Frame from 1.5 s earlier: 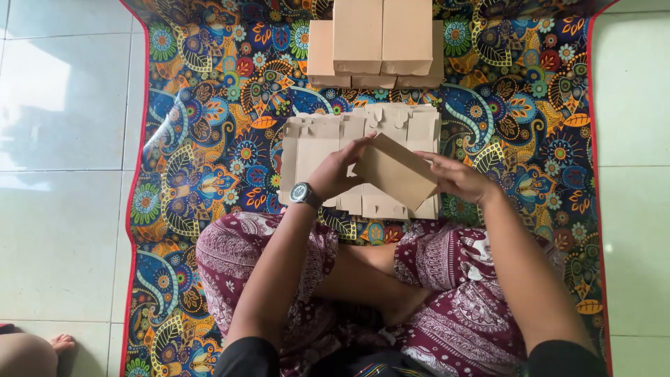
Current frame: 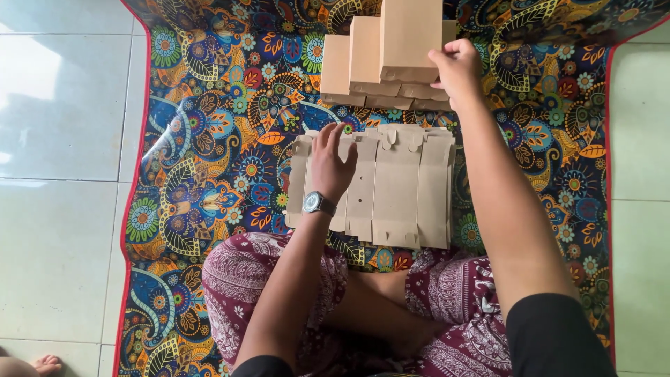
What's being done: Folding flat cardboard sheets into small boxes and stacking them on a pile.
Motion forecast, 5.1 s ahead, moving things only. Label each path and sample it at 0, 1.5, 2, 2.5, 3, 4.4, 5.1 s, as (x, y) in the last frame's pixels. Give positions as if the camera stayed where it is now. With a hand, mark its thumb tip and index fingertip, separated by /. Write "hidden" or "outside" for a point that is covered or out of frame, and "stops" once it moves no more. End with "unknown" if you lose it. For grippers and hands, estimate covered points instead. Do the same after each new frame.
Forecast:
left hand: (352, 145)/(344, 124) (351, 72)/(329, 63) (356, 72)/(348, 67) (354, 71)/(336, 63) (273, 117)/(258, 107) (302, 184)/(298, 184) (298, 181)/(293, 169)
right hand: (432, 52)/(441, 48) (467, 47)/(460, 54) (450, 77)/(447, 62) (462, 69)/(462, 56) (424, 348)/(430, 336) (438, 212)/(454, 199) (403, 264)/(396, 250)

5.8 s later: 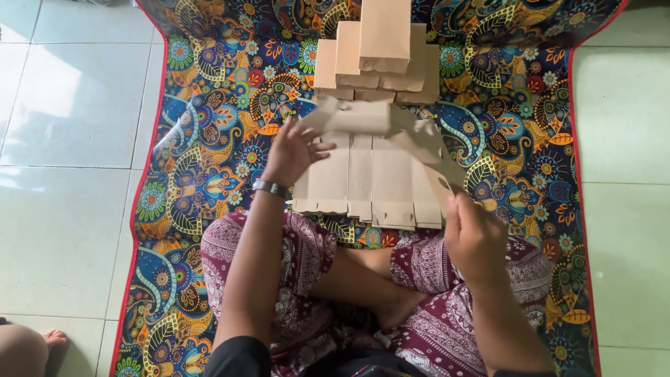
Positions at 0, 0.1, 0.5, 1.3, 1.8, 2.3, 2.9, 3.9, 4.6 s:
die-cut cardboard box sheet: (377, 124) (407, 144) (376, 170) (377, 171) (375, 171) (377, 164) (383, 165) (374, 165) (374, 167)
left hand: (294, 118)/(315, 117) (315, 130)/(334, 140) (339, 188)/(338, 185) (358, 204)/(363, 195) (353, 207)/(357, 190) (341, 180)/(334, 155) (351, 192)/(362, 171) (353, 210)/(352, 197) (359, 213)/(362, 206)
right hand: (450, 200)/(447, 194) (414, 209)/(413, 199) (365, 204)/(364, 187) (386, 217)/(384, 190) (390, 216)/(384, 201) (416, 189)/(419, 166) (398, 197)/(388, 176) (407, 217)/(399, 192) (396, 216)/(386, 197)

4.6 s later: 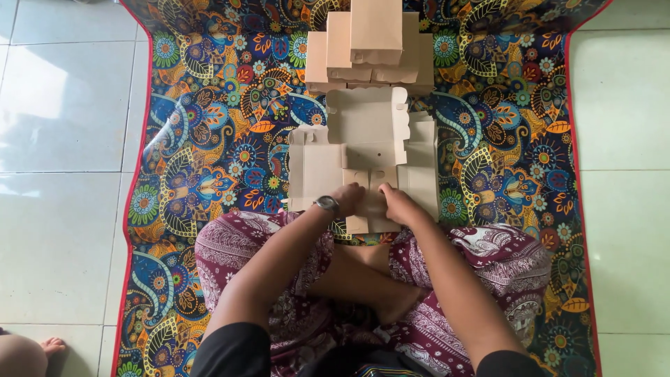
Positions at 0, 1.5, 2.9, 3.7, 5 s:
die-cut cardboard box sheet: (370, 160) (365, 188) (365, 190) (368, 169) (364, 164)
left hand: (357, 207)/(360, 200) (321, 168)/(322, 155) (358, 182)/(352, 160) (364, 188)/(368, 173) (351, 212)/(351, 178)
right hand: (393, 210)/(383, 190) (417, 179)/(417, 167) (371, 174)/(386, 157) (387, 176)/(380, 170) (390, 205)/(377, 175)

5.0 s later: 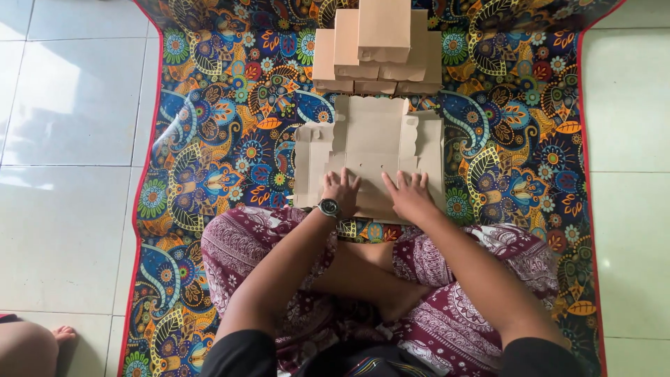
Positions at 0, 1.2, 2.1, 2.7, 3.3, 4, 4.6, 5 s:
die-cut cardboard box sheet: (372, 163) (374, 167) (371, 180) (371, 185) (372, 186) (378, 165) (376, 166) (374, 161)
left hand: (357, 211)/(357, 177) (358, 188)/(368, 173) (348, 143)/(354, 113) (345, 138)/(352, 135) (348, 149)/(356, 138) (365, 157)/(365, 154) (360, 171)/(366, 157) (360, 162)/(364, 148)
right hand: (397, 205)/(384, 175) (392, 176)/(402, 161) (400, 141)/(421, 125) (413, 140)/(404, 139) (396, 154)/(396, 138) (401, 166)/(394, 162) (388, 169)/(385, 169) (392, 160)/(389, 159)

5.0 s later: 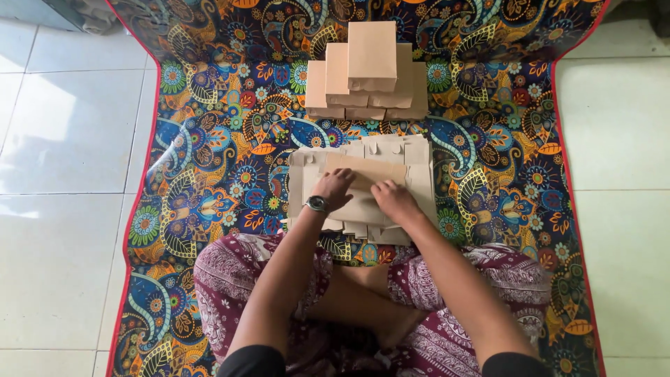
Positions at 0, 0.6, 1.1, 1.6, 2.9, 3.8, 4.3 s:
die-cut cardboard box sheet: (362, 192) (365, 178) (367, 185) (367, 188) (364, 182) (368, 181) (371, 181)
left hand: (349, 192)/(353, 179) (330, 185)/(317, 173) (350, 186)/(346, 173) (349, 211)/(354, 193) (328, 221)/(324, 199) (356, 222)/(351, 223) (356, 234)/(360, 218)
right hand: (379, 190)/(377, 189) (410, 182)/(419, 167) (383, 187)/(389, 177) (376, 205)/(373, 192) (389, 233)/(389, 189) (390, 229)/(389, 189) (393, 228)/(392, 190)

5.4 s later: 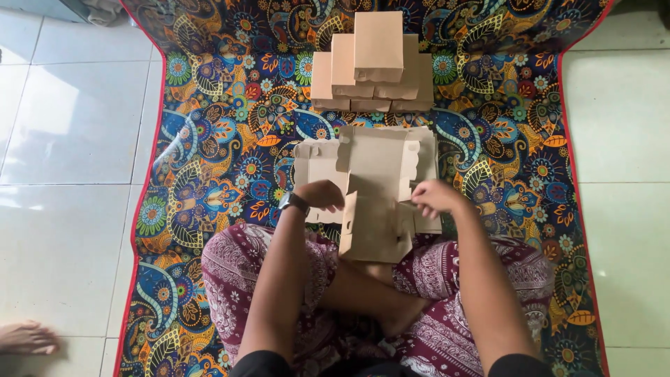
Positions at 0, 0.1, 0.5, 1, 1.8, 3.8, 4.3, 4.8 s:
die-cut cardboard box sheet: (376, 193) (376, 193) (373, 194) (375, 195) (367, 192) (371, 176) (373, 172) (364, 172)
left hand: (339, 202)/(337, 200) (323, 190)/(322, 182) (341, 171)/(348, 158) (352, 173)/(354, 163) (350, 163)/(348, 138) unknown
right hand: (416, 198)/(415, 197) (430, 190)/(426, 182) (402, 183)/(397, 156) (391, 185)/(392, 163) (367, 156)/(384, 141) (389, 182)/(398, 170) (388, 181)/(397, 170) (352, 232)/(361, 223)

